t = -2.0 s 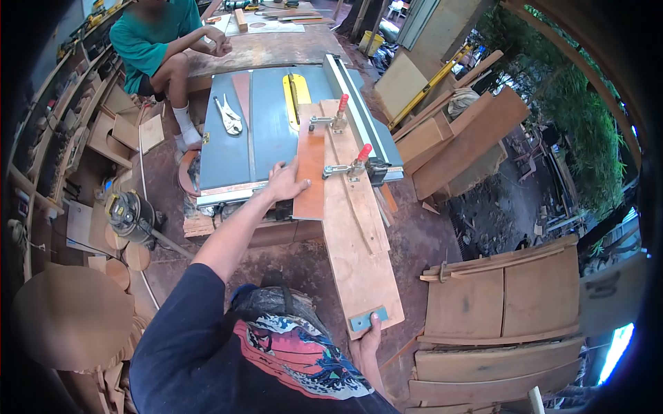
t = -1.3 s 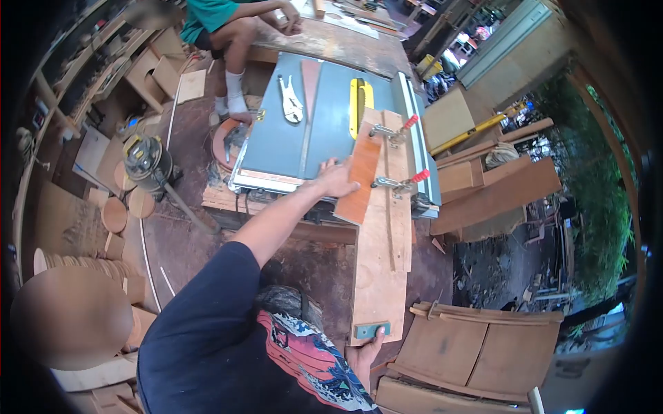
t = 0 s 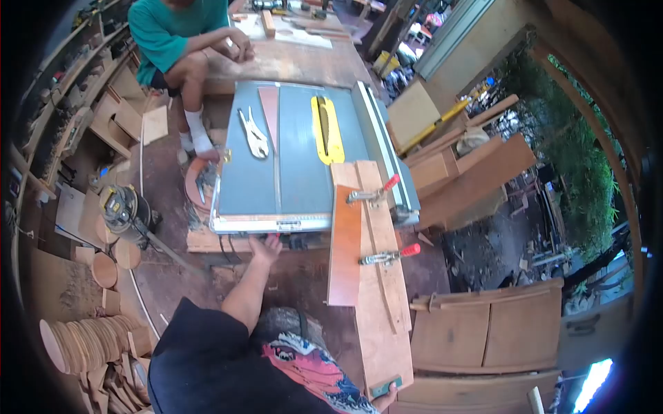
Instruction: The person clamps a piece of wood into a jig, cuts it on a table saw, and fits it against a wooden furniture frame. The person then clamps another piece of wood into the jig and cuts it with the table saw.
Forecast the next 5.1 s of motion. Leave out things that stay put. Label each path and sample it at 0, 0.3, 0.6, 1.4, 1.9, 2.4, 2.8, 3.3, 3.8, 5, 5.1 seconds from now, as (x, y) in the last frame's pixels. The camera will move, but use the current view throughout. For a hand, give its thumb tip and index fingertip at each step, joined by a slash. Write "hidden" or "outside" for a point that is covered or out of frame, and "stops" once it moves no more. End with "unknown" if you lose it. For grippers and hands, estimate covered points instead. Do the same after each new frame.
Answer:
plywood jig with red toggle clamps: (375, 277) (377, 281) (375, 279) (374, 266) (374, 257) (370, 235) (370, 230) (367, 222) (365, 213) (361, 188) (361, 187)
orange laminated wood piece: (346, 244) (346, 244) (344, 243) (344, 227) (341, 214) (336, 193) (335, 188) (335, 179) (334, 171) (329, 150) (329, 149)
left hand: (249, 228)/(265, 234) (248, 230)/(271, 232) (302, 257)/(298, 245) (330, 259)/(332, 234) (327, 243)/(327, 219) (324, 219)/(322, 196) (323, 212)/(321, 192) (322, 203)/(320, 184) (322, 192)/(318, 176) (346, 264)/(338, 261) (352, 265)/(348, 267)
right hand: (392, 383)/(391, 375) (389, 385)/(390, 379) (388, 383)/(389, 376) (392, 370)/(390, 357) (390, 358)/(388, 347) (388, 338)/(382, 329) (386, 332)/(382, 324) (387, 323)/(382, 315) (385, 312)/(381, 306) (380, 280)/(376, 276) (379, 279)/(374, 274)

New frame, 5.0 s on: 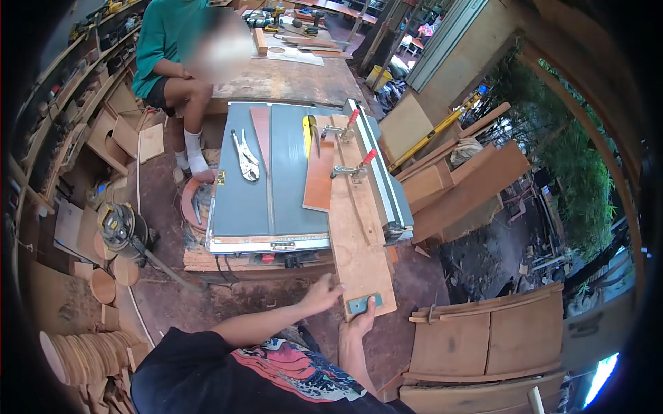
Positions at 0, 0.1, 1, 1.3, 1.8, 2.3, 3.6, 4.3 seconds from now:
plywood jig with red toggle clamps: (353, 207) (353, 206) (347, 199) (346, 196) (344, 189) (341, 184) (336, 170) (335, 167)
orange laminated wood piece: (320, 171) (320, 169) (316, 163) (315, 159) (313, 153) (314, 145) (312, 132) (311, 128)
left hand: (340, 282)/(332, 279) (346, 283)/(342, 286) (342, 268)/(343, 274) (338, 265)/(340, 269) (253, 250)/(269, 259) (249, 251)/(267, 258) (242, 255)/(267, 260) unknown
right hand: (374, 298)/(370, 293) (373, 297)/(369, 291) (368, 295)/(362, 274) (369, 289)/(362, 269) (366, 283)/(360, 261) (366, 277)/(358, 253) (362, 259)/(354, 235) (361, 253)/(353, 232)

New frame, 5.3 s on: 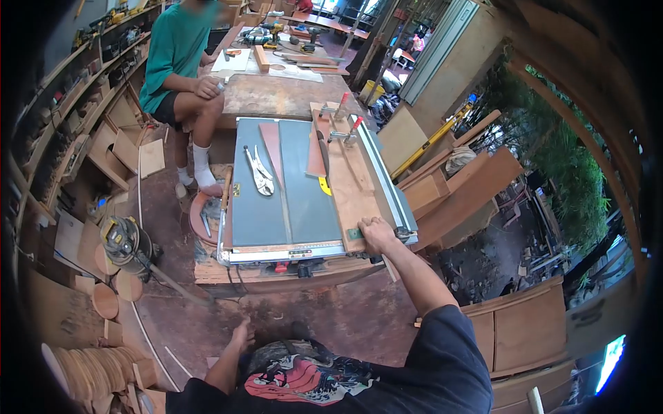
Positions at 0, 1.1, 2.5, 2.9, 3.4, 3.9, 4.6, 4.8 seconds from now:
plywood jig with red toggle clamps: (345, 172) (355, 202) (375, 298) (331, 274) (293, 229) (268, 225) (289, 230) (289, 230)
orange laminated wood piece: (325, 137) (342, 161) (350, 265) (285, 258) (234, 216) (214, 206) (244, 220) (401, 256)
left hand: (248, 317)/(254, 325) (252, 350)/(248, 352) (370, 296)/(368, 290) (310, 280)/(309, 275) (245, 216)/(203, 222) (234, 205)/(200, 206) (258, 241)/(220, 203) (398, 280)/(394, 237)
right hand: (369, 244)/(364, 227) (382, 279)/(379, 266) (441, 381)/(435, 371) (438, 314)/(428, 309) (390, 268)/(379, 256) (211, 179)/(207, 174) (346, 292)/(344, 276) (405, 305)/(406, 286)

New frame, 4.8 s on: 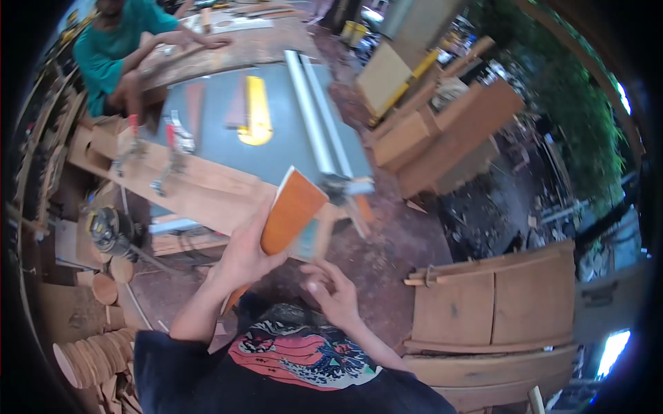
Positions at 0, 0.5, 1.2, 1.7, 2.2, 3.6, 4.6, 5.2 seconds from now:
orange laminated wood piece: (285, 219) (469, 240) (428, 108) (380, 63) (350, 21) outside outside outside
left hand: (286, 254)/(269, 192) (462, 223)/(464, 219) (431, 103)/(418, 100) (378, 56)/(372, 61) (349, 19)/(346, 23) outside outside outside
right hand: (309, 286)/(314, 259) (478, 263)/(467, 263) (450, 174)/(451, 170) (409, 81)/(409, 77) (375, 27)/(375, 26) outside outside outside

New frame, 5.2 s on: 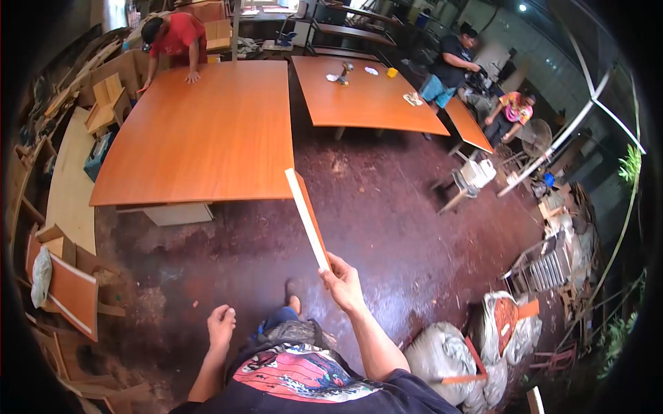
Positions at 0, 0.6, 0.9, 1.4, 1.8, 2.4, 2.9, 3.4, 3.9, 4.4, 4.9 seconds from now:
orange laminated wood piece: (310, 223) (357, 117) (354, 91) (336, 66) (315, 59) (295, 39) (293, 28) (283, 13) (282, 15) (277, 13) (296, 1)
left hand: (233, 310)/(231, 307) (327, 129)/(322, 129) (306, 143)/(302, 147) (279, 87)/(274, 91) (258, 105)/(254, 112) (266, 72)/(261, 78) (263, 71)/(259, 75) (272, 58)/(269, 62) (264, 51)/(261, 55) (265, 28)/(263, 29) (265, 26)/(263, 28)
right hand: (320, 271)/(324, 254) (367, 135)/(364, 141) (364, 102)/(363, 108) (338, 74)/(337, 77) (317, 63)/(317, 66) (299, 44)/(299, 45) (297, 31)/(296, 33) (288, 16)/(287, 16) (286, 19)/(285, 19) (284, 15)/(284, 16) (301, 3)/(302, 3)

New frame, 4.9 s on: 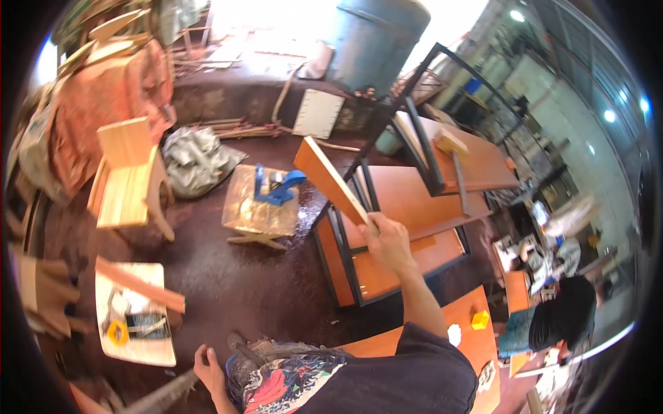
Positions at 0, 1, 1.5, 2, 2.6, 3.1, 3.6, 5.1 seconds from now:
orange laminated wood piece: (334, 186) (407, 128) (408, 124) (413, 139) stops
left hand: (210, 350)/(205, 346) (378, 109)/(377, 98) (405, 108)/(405, 104) (406, 109)/(406, 106) (401, 110)/(406, 110) (402, 107)/(410, 105) (393, 117)/(403, 106) (399, 106)/(399, 104)
right hand: (364, 225)/(368, 221) (414, 155)/(423, 148) (413, 150)/(424, 144) (427, 175)/(432, 185) (432, 182)/(434, 189) stops

